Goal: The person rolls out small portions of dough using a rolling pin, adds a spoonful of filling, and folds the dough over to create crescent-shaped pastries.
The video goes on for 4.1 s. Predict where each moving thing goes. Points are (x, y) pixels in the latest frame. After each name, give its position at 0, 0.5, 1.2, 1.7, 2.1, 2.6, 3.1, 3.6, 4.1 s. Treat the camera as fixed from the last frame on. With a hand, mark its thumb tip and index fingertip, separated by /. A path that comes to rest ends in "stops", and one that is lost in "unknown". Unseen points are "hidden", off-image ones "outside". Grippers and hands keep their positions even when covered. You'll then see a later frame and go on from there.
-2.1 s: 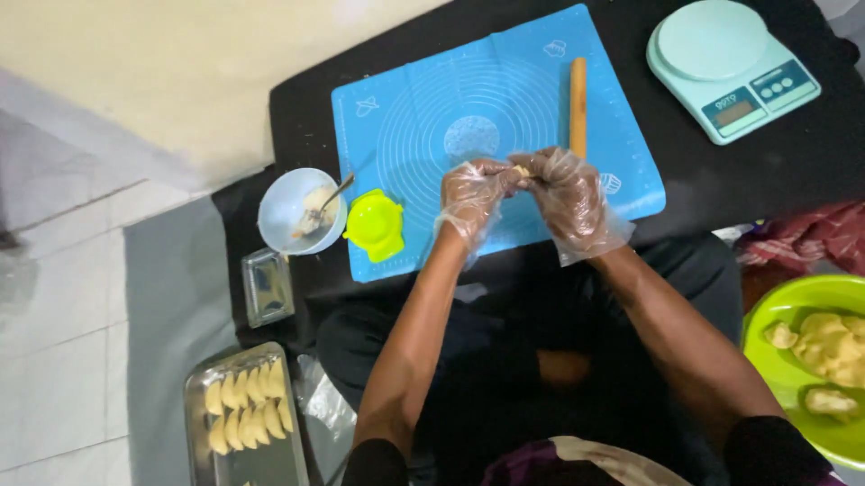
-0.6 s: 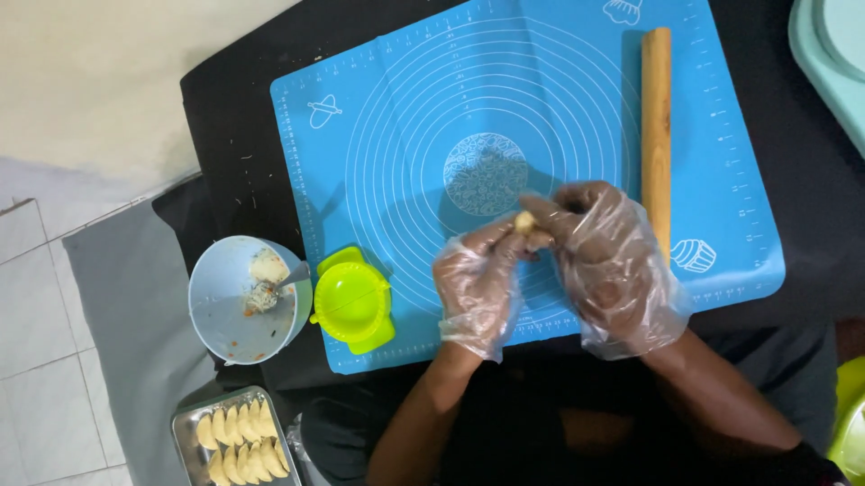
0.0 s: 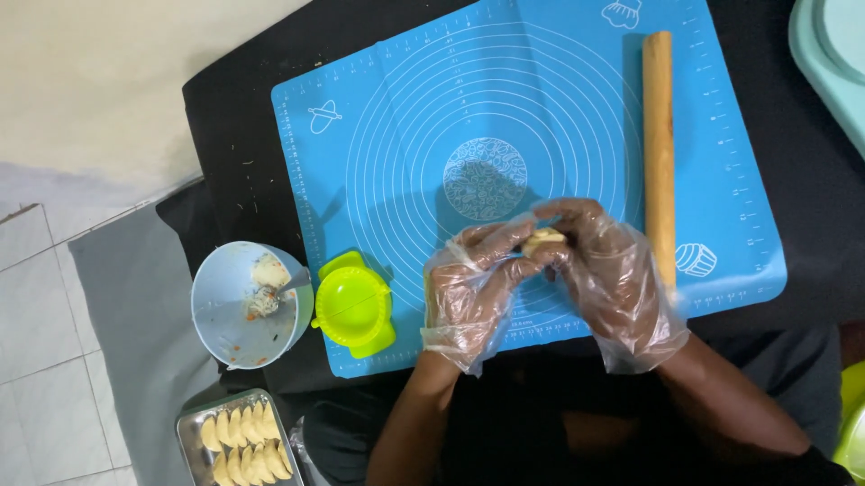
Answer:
small piece of dough: (543, 240) (546, 246) (543, 258) (547, 240) (544, 242) (536, 253) (529, 248) (542, 260) (540, 264)
left hand: (539, 262)/(528, 232) (555, 267)/(531, 215) (536, 253)/(539, 256) (539, 255)/(532, 232) (549, 264)/(536, 228) (529, 253)/(535, 237) (524, 263)/(513, 233) (531, 270)/(522, 245) (527, 272)/(522, 246)
right hand: (540, 240)/(528, 218) (550, 245)/(542, 240) (550, 253)/(538, 251) (545, 256)/(543, 204) (549, 252)/(542, 240) (545, 248)/(538, 240) (524, 269)/(537, 216) (555, 256)/(553, 239) (554, 261)/(551, 248)

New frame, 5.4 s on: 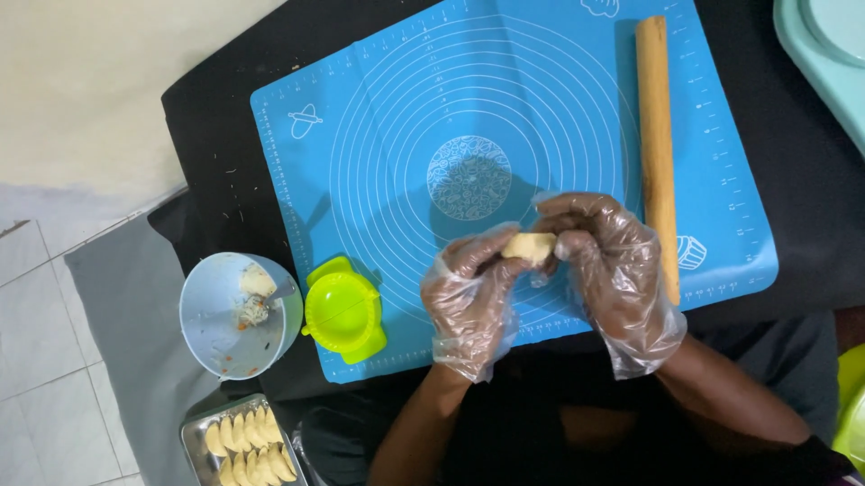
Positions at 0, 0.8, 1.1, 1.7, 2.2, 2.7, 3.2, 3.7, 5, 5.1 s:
small piece of dough: (530, 247) (521, 244) (523, 241) (532, 245) (525, 244) (519, 206) (504, 180) hidden hidden hidden
left hand: (528, 269)/(510, 236) (517, 265)/(508, 236) (519, 260)/(511, 236) (537, 258)/(511, 221) (524, 262)/(515, 233) (472, 197)/(492, 199) (459, 197)/(457, 174) (452, 196)/(435, 161) (453, 209)/(437, 169) (453, 216)/(438, 180)
right hand: (548, 247)/(539, 212) (535, 266)/(528, 243) (536, 267)/(524, 217) (539, 262)/(527, 237) (537, 263)/(531, 240) (535, 210)/(527, 200) (500, 129)/(536, 130) (456, 122)/(468, 37) (445, 99)/outside (447, 105)/outside

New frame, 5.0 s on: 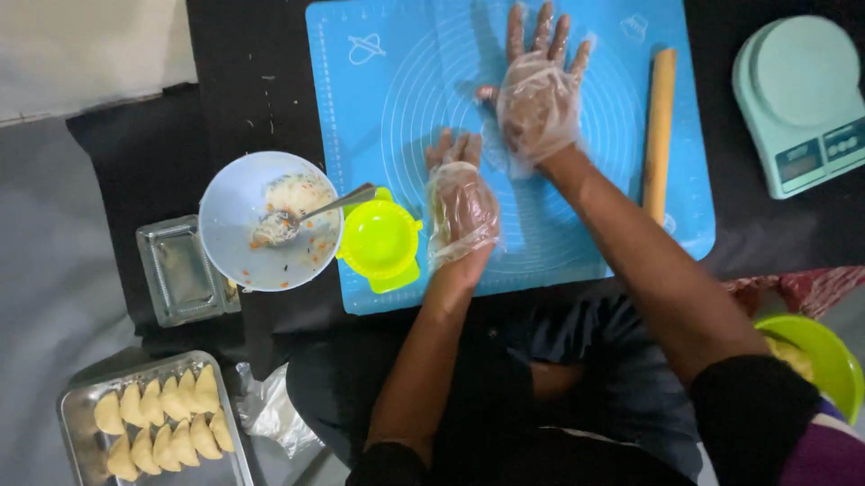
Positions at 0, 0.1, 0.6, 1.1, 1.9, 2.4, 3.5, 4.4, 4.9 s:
small piece of dough: hidden hidden (526, 166) (530, 146) (530, 146) (530, 146) (530, 146) (530, 146) (541, 145)
wooden rolling pin: (658, 140) (658, 140) (658, 140) (658, 140) (658, 136) (589, 169) (537, 169) (579, 160) (533, 176)
left hand: (478, 177)/(479, 136) (477, 184)/(477, 147) (471, 183)/(473, 150) (468, 181)/(470, 147) (450, 158)/(454, 124) (549, 82)/(539, 34) (579, 83)/(561, 33) (608, 19)/outside (588, 86)/(554, 38)
right hand: (470, 88)/(518, 10) (469, 94)/(516, 22) (483, 86)/(520, 25) (482, 92)/(524, 31) (648, 126)/(710, 99) (623, 205)/(645, 186) (599, 200)/(607, 221) (592, 209)/(626, 175) (588, 197)/(592, 234)

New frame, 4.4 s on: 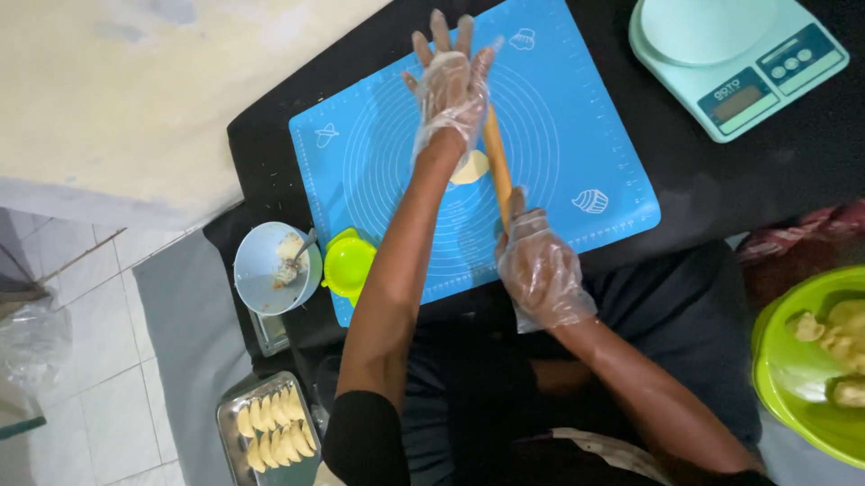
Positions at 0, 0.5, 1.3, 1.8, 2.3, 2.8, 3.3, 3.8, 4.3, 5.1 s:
small piece of dough: (470, 166) (472, 166) (475, 165) (471, 169) (467, 171) (460, 171) (452, 175) (452, 175) (460, 169) (468, 175)
wooden rolling pin: (500, 173) (478, 193) (471, 192) (465, 190) (464, 189) (455, 186) (429, 193) (454, 198) (484, 165) (499, 157)
left hand: (489, 47)/(469, 18) (518, 99)/(480, 67) (472, 109)/(460, 76) (471, 123)/(453, 83) (466, 124)/(447, 84) (454, 124)/(433, 83) (423, 128)/(402, 91) (415, 126)/(405, 89) (435, 139)/(425, 111) (430, 120)/(402, 99)
right hand: (513, 217)/(530, 180) (485, 210)/(505, 241) (481, 234)/(476, 196) (467, 237)/(467, 208) (465, 259)/(455, 212) (430, 272)/(444, 215) (415, 279)/(409, 224) (489, 188)/(473, 168) (513, 168)/(495, 148) (480, 157)/(464, 118)

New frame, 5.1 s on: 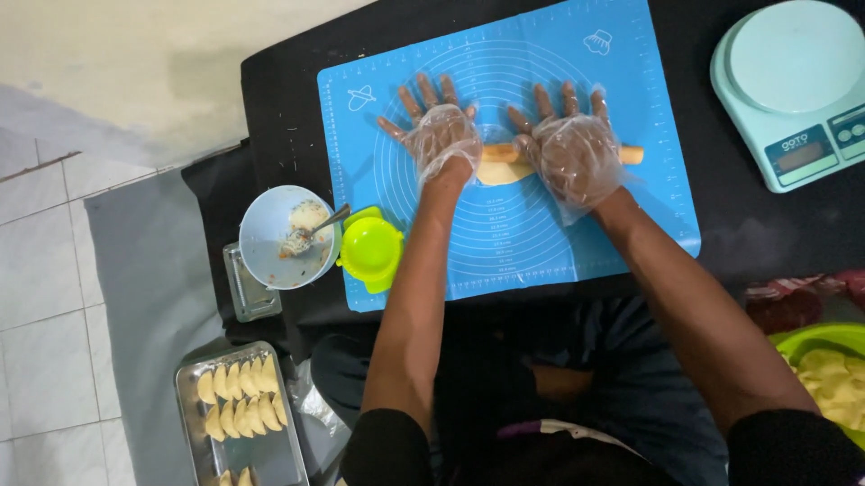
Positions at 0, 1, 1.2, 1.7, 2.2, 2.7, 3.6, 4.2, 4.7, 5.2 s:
wooden rolling pin: (532, 153) (536, 127) (537, 128) (535, 136) (531, 149) (530, 168) (528, 184) (537, 204) (521, 144) (520, 156)
left hand: (469, 103)/(442, 75) (479, 61)/(450, 31) (494, 69)/(473, 39) (496, 87)/(472, 59) (490, 102)/(466, 67) (485, 130)/(461, 96) (481, 160)/(457, 119) (484, 180)/(455, 141) (478, 119)/(450, 83) (473, 135)/(452, 102)
right hand: (519, 149)/(509, 106) (534, 130)/(531, 103) (537, 129)/(532, 112) (522, 142)/(520, 111) (515, 154)/(516, 103) (518, 181)/(519, 135) (526, 213)/(521, 170) (542, 208)/(560, 213) (526, 148)/(514, 111) (537, 162)/(517, 132)

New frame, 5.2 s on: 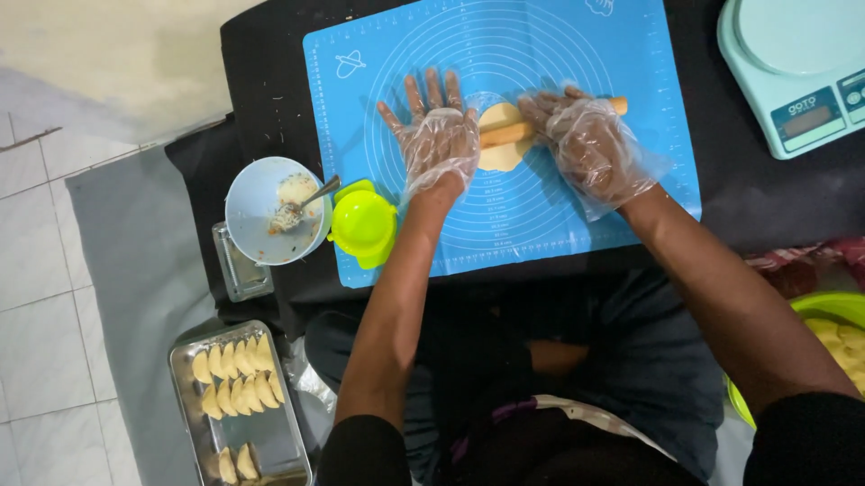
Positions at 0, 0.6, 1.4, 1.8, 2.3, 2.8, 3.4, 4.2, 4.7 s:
wooden rolling pin: (520, 130) (520, 141) (533, 196) (527, 163) (523, 131) (523, 105) (521, 84) (518, 146) (525, 139)
left hand: (470, 106)/(448, 71) (467, 120)/(445, 86) (475, 187)/(450, 148) (479, 126)/(455, 89) (481, 79)/(460, 44) (474, 43)/(453, 9) (467, 16)/outside (510, 59)/(500, 17) (540, 51)/(541, 7)
right hand: (538, 136)/(518, 104) (547, 151)/(525, 119) (558, 185)/(556, 194) (535, 183)/(543, 168) (511, 141)/(517, 80) (522, 70)/(523, 24) (543, 22)/outside (536, 150)/(562, 163) (547, 148)/(544, 164)

